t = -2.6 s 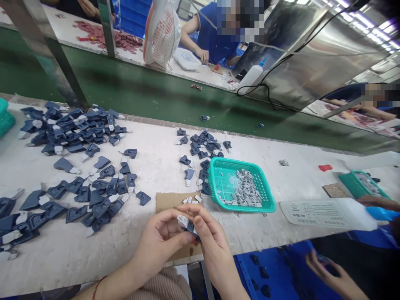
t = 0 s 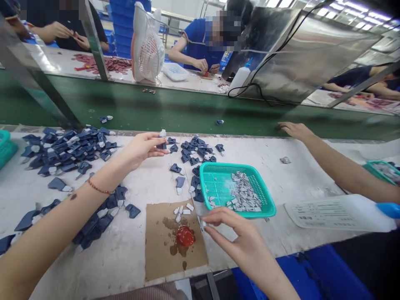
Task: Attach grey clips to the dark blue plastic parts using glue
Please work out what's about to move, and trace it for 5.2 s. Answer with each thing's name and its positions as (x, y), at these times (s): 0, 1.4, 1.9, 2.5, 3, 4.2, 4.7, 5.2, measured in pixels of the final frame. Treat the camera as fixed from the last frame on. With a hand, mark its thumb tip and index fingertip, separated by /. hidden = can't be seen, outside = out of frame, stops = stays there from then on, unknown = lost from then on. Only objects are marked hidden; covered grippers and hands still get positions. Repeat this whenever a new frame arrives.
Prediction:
dark blue plastic part with grey tip: (162, 140) (164, 241) (160, 239) (161, 241) (159, 235) (121, 120) (121, 114) (102, 114)
dark blue plastic part with grey tip: (219, 122) (219, 122) (219, 122) (219, 122) (219, 122) (219, 122) (219, 122) (134, 109)
small grey clip: (203, 223) (183, 236) (176, 238) (176, 241) (176, 238) hidden hidden hidden
left hand: (165, 140)/(164, 138) (176, 241)/(174, 234) (175, 240)/(172, 234) (174, 240)/(174, 233) (176, 238)/(171, 232) (142, 137)/(138, 132) (125, 118)/(121, 115) (133, 120)/(133, 117)
right hand: (209, 223)/(205, 224) (183, 236)/(181, 237) (178, 237)/(174, 239) (179, 240)/(172, 244) (176, 220)/(166, 212) unknown

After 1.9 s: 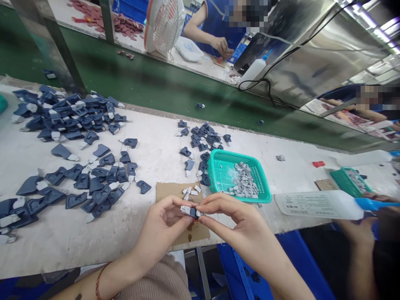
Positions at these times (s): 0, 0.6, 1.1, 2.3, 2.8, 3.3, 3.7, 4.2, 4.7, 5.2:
dark blue plastic part with grey tip: (191, 212) (192, 214) (196, 208) (167, 79) (140, 82) (120, 77) (120, 77) (120, 77) hidden hidden
dark blue plastic part with grey tip: (200, 106) (200, 106) (200, 106) (200, 106) (200, 106) (170, 71) (197, 58) (203, 157) (199, 196) (189, 213)
left hand: (196, 215)/(193, 210) (196, 215)/(194, 210) (202, 213)/(195, 208) (163, 112)/(156, 107) (137, 90)/(132, 86) (144, 94)/(144, 91) (157, 90)/(157, 88) (198, 163)/(195, 155) (210, 201)/(200, 191) (194, 210)/(189, 208)
right hand: (201, 213)/(197, 214) (201, 215)/(196, 218) (205, 196)/(188, 190) unknown

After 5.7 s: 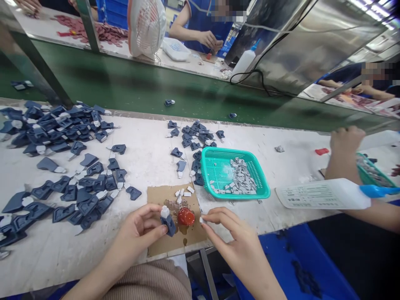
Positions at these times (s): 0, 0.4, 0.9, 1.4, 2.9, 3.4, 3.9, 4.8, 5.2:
dark blue plastic part with grey tip: (169, 222) (166, 222) (171, 220) (167, 221) (124, 83) (111, 81) (111, 81) (111, 81) hidden
dark blue plastic part with grey tip: (233, 115) (233, 115) (233, 115) (233, 115) (233, 115) (233, 115) (193, 67) (194, 94) (170, 145)
small grey clip: (201, 220) (188, 216) (186, 219) (176, 222) hidden hidden hidden hidden hidden
left hand: (169, 225)/(166, 213) (168, 226)/(169, 218) (173, 225)/(168, 218) (172, 226)/(168, 219) (134, 95)/(132, 93) (105, 88)/(99, 83) (174, 104)/(171, 100) (176, 122)/(168, 126) (182, 139)/(173, 157)
right hand: (208, 222)/(204, 222) (193, 216)/(189, 221) (189, 218)/(188, 220) (180, 222)/(177, 223) unknown

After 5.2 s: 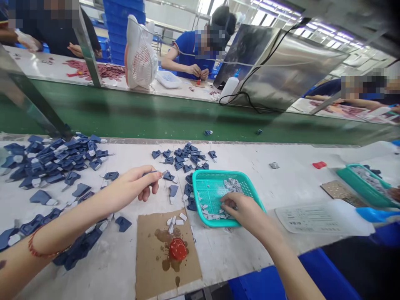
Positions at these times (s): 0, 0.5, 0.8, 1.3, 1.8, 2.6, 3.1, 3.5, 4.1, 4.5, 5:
dark blue plastic part with grey tip: (152, 178) (146, 224) (144, 229) (140, 233) (143, 245) (151, 252) (147, 251) (148, 251) (139, 242) (143, 215) (88, 108)
small grey clip: hidden hidden (220, 204) (192, 233) (177, 250) (167, 252) (156, 253) (157, 252) (152, 245) (159, 219) hidden
left hand: (163, 172)/(156, 188) (152, 220)/(157, 224) (148, 226)/(154, 222) (144, 229)/(152, 225) (150, 246)/(151, 234) (157, 255)/(154, 246) (155, 253)/(152, 245) (155, 256)/(150, 246) (153, 246)/(150, 239) (155, 217)/(153, 209) (108, 117)/(107, 117)
right hand: (223, 203)/(221, 204) (222, 203)/(219, 201) (220, 203)/(219, 204) (197, 232)/(195, 233) (184, 249)/(179, 256) (171, 250)/(169, 258) (161, 251)/(156, 258) (158, 254)/(154, 249) (150, 229)/(144, 227) (162, 208)/(155, 202) unknown

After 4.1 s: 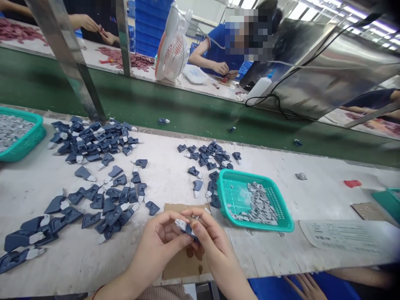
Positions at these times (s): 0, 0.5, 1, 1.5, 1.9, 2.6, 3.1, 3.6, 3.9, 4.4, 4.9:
dark blue plastic part with grey tip: (187, 228) (198, 205) (140, 96) (135, 100) (131, 104) (131, 104) hidden hidden hidden hidden hidden
dark blue plastic part with grey tip: (163, 122) (163, 122) (163, 122) (155, 108) (180, 107) (210, 118) (210, 134) (226, 131) (207, 169) (185, 220) (180, 225)
dark blue plastic part: (232, 129) (232, 129) (232, 129) (232, 129) (232, 129) (201, 118) (199, 142) (190, 142) stops
small grey clip: (194, 233) (200, 211) hidden hidden hidden hidden hidden hidden hidden hidden hidden
left hand: (197, 235)/(190, 228) (198, 208)/(194, 201) (143, 107)/(140, 107) (141, 118)/(139, 113) (161, 116)/(158, 113) (197, 123)/(194, 119) (200, 142)/(194, 141) (198, 137)/(191, 141) (210, 170)/(202, 178) (194, 218)/(193, 211) (187, 223)/(188, 217)
right hand: (193, 219)/(182, 216) (206, 201)/(190, 195) unknown

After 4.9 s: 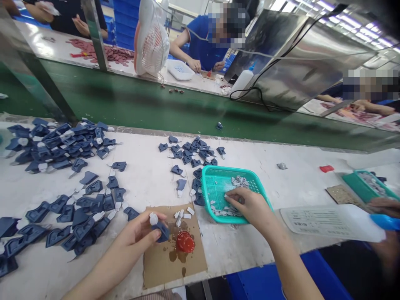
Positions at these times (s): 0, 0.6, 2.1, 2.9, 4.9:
dark blue plastic part with grey tip: (159, 228) (160, 238) (168, 247) (166, 247) hidden
small grey clip: (226, 195) (197, 238) (187, 242) (177, 249) hidden
left hand: (163, 227)/(167, 219) (160, 241)/(161, 236) (168, 250)/(169, 242) (174, 250)/(170, 243) (128, 112)/(124, 109)
right hand: (227, 196)/(226, 198) (204, 237)/(200, 241) (189, 242)/(188, 249) (178, 247)/(175, 253) (256, 217)/(244, 213)

